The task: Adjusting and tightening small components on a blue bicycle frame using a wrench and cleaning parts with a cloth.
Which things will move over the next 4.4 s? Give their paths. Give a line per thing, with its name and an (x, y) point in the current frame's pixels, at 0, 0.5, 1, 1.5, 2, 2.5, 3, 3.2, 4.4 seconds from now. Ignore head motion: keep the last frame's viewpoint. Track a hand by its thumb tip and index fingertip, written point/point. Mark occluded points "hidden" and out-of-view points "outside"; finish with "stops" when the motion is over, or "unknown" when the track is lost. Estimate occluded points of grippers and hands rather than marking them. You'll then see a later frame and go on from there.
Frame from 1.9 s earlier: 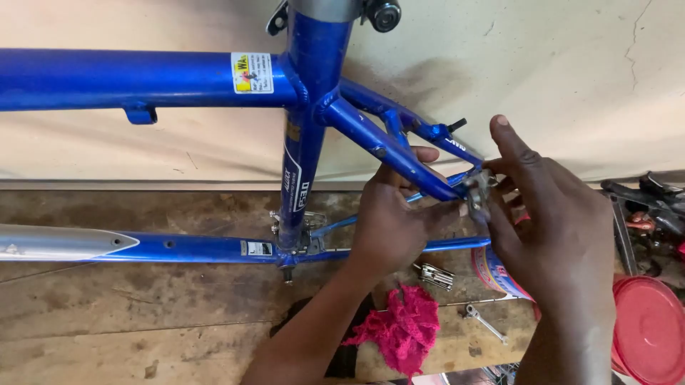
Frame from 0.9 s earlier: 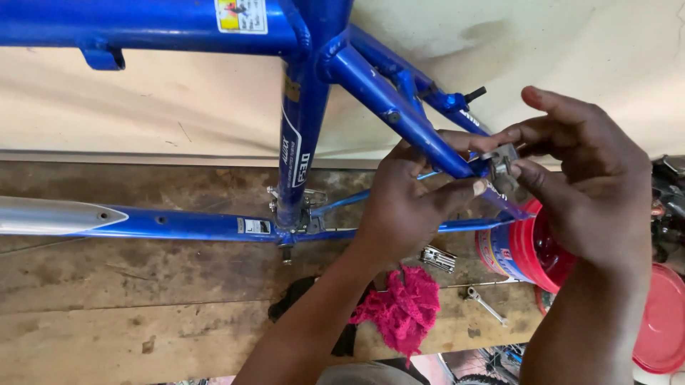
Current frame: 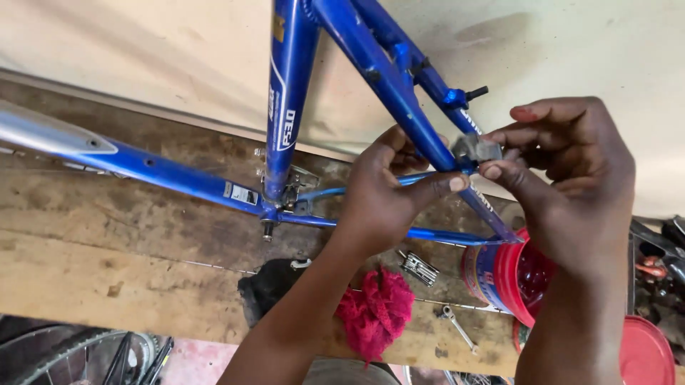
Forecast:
silver brake arm: (476, 151) (512, 161) (520, 172) (486, 161) (461, 137) (449, 127) (443, 124) stops
left hand: (464, 180)/(446, 149) (441, 171)/(421, 159) (440, 173)/(407, 174) (457, 179)/(447, 165) (488, 127)/(431, 124) (497, 102)/(460, 81) (493, 115)/(458, 90) (496, 109)/(456, 91) (522, 124)/(464, 122)
right hand: (484, 164)/(520, 119) (496, 163)/(536, 102) (507, 156)/(525, 115) (492, 163)/(532, 118) (483, 187)/(558, 145) (487, 195)/(573, 147) (490, 197)/(575, 148) (488, 197)/(574, 148) (480, 200)/(572, 150)

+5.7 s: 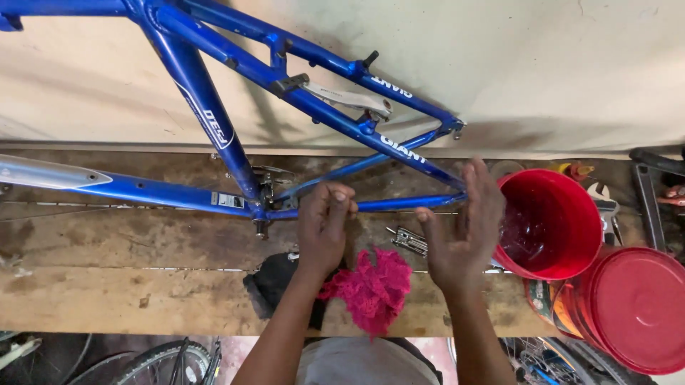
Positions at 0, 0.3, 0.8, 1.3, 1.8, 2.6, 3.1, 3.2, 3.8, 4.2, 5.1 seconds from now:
left hand: (344, 190)/(352, 197) (397, 217)/(390, 223) (491, 269)/(496, 249) (452, 292)/(456, 272) (448, 292)/(446, 287) (448, 298)/(446, 287) (486, 322)/(486, 305) (505, 331)/(504, 313) (504, 315)/(502, 308) (529, 297)/(526, 289) (529, 274)/(529, 267)
right hand: (415, 207)/(469, 167) (496, 250)/(526, 232) (518, 264)/(528, 258) (505, 285)/(510, 285) (465, 320)/(471, 309) (463, 294)/(461, 290) (507, 312)/(501, 312) (509, 315)/(500, 316) (531, 311)/(534, 298) (535, 288)/(534, 259) (545, 235)/(538, 205)

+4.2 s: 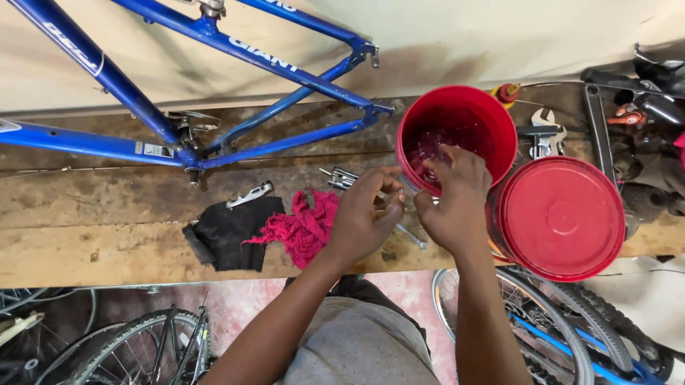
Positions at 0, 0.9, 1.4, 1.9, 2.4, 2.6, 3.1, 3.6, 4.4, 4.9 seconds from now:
small metal bolt: hidden hidden hidden hidden (353, 145) (319, 145) (252, 135) (232, 124) (316, 160) (335, 159)
left hand: (401, 198)/(399, 191) (403, 176)/(403, 170) (401, 173)/(399, 168) (396, 175)/(396, 168) (346, 146)/(348, 140) (312, 145)/(316, 140) (249, 141)/(253, 135) (223, 129)/(233, 118) (312, 154)/(321, 153) (328, 155)/(335, 149)
right hand: (425, 198)/(425, 169) (439, 146)/(435, 118) (429, 120)/(439, 120) (436, 120)/(426, 102) (376, 173)/(364, 130) (336, 172)/(319, 128) (268, 165)/(224, 132) (240, 143)/(194, 107) (377, 157)/(405, 135) (396, 156)/(400, 165)

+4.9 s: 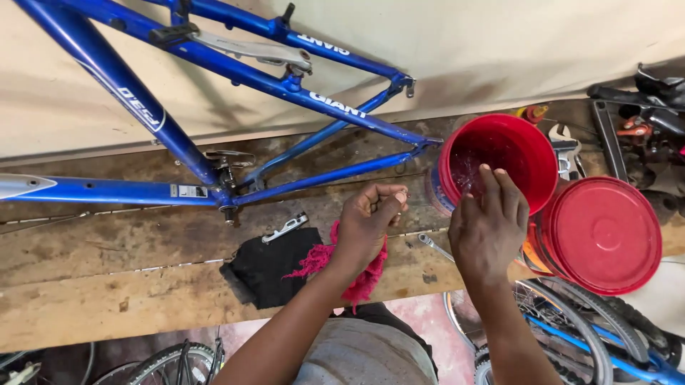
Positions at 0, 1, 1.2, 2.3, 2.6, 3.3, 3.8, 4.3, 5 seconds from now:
small metal bolt: (406, 200) (343, 210) (341, 209) (313, 194) (312, 191) (338, 53) (320, 52) (323, 55) (327, 56)
left hand: (401, 197)/(403, 189) (327, 208)/(324, 193) (326, 209)/(320, 192) (280, 212)/(276, 207) (278, 203)/(275, 199) (265, 173)/(260, 152) (270, 153)/(269, 136) (266, 154)/(270, 140) (270, 161)/(278, 150)
right hand: (467, 194)/(468, 201) (340, 205)/(336, 199) (340, 205)/(337, 197) (318, 202)/(317, 195) (309, 201)/(308, 190) (313, 51)/(314, 40) (297, 41)/(296, 33) (299, 45)/(299, 37) (304, 40)/(312, 48)

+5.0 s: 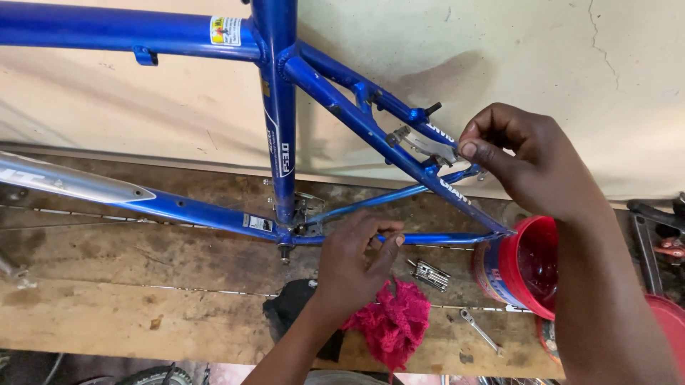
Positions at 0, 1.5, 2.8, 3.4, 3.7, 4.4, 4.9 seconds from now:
pink knitted cloth: (395, 323) (395, 323) (395, 323) (395, 323) (395, 323) (388, 336) (371, 333)
black cloth: (294, 314) (294, 314) (323, 315) (334, 302) (327, 324) (288, 312) (292, 318)
left hand: (400, 237)/(403, 226) (372, 261)/(371, 254) (303, 313)/(299, 314) (308, 297)/(310, 303) (311, 299)/(320, 307) (333, 304)/(303, 291) (357, 286)/(382, 290)
right hand: (465, 145)/(466, 151) (456, 242)/(449, 246) (320, 345)/(318, 313) (322, 350)/(331, 341) (325, 343)/(319, 340) (399, 323)/(400, 327) (372, 346)/(366, 311)

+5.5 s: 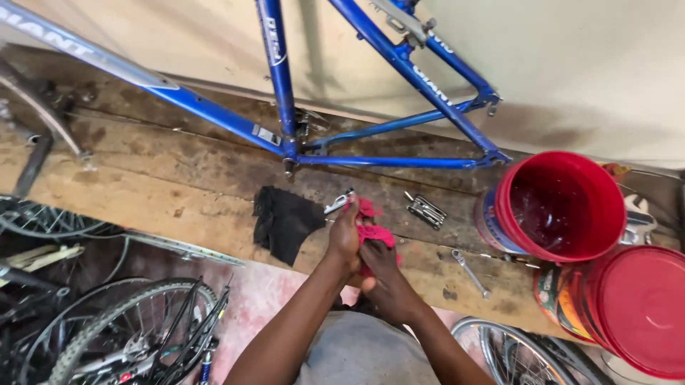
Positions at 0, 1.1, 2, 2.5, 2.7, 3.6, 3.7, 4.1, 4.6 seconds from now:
silver brake arm: (400, 18) (400, 18) (400, 18) (400, 18) (400, 18) (403, 30) stops
small silver wrench: (470, 273) (470, 273) (448, 256) (442, 229) (425, 206) (452, 30) (452, 28) (450, 28) (455, 23)
pink knitted cloth: (374, 237) (382, 225) (365, 237) (402, 248) (379, 240) stops
left hand: (352, 196)/(364, 209) (377, 196)/(388, 213) (420, 264)/(422, 246) (393, 223)/(396, 220) (380, 163)/(385, 155) (396, 43)/(397, 24) (400, 45)/(401, 25) (399, 47)/(401, 25) (396, 39)/(396, 22)
right hand: (370, 285)/(344, 251) (417, 264)/(413, 255) (447, 266)/(454, 262) (439, 228)/(442, 225) (425, 204)/(421, 208) (430, 5)/(424, 4) (426, 2)/(425, 12) outside/(432, 15) outside/(433, 25)

